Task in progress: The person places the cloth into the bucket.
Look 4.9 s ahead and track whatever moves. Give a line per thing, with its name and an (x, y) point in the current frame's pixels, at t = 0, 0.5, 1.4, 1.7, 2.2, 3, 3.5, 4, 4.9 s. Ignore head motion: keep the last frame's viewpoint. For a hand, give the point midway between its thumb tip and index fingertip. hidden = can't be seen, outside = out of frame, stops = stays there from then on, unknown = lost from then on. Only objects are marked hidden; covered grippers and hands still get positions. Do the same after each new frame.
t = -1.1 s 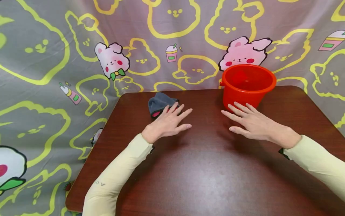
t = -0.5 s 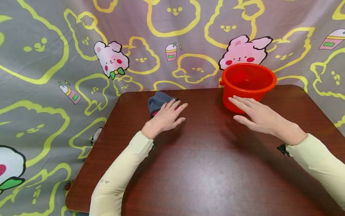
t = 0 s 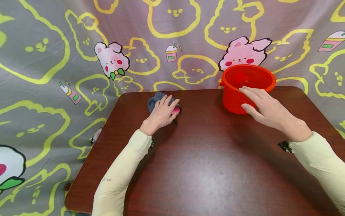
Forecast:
gray and pink cloth: (163, 104) (163, 104) (163, 104) (165, 106) (166, 107) (168, 108) (172, 102) (174, 99) (187, 74)
left hand: (178, 107) (170, 104) (165, 109) (165, 110) (163, 110) (159, 104) (161, 95) (164, 84) (178, 58)
right hand: (241, 99) (253, 87) (276, 78) (277, 79) (275, 80) stops

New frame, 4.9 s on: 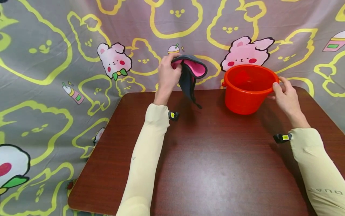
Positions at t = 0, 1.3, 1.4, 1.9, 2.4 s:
gray and pink cloth: (189, 74) (229, 45) (234, 43) (246, 60) (249, 87)
left hand: (180, 58) (217, 26) (221, 26) (232, 48) (237, 66)

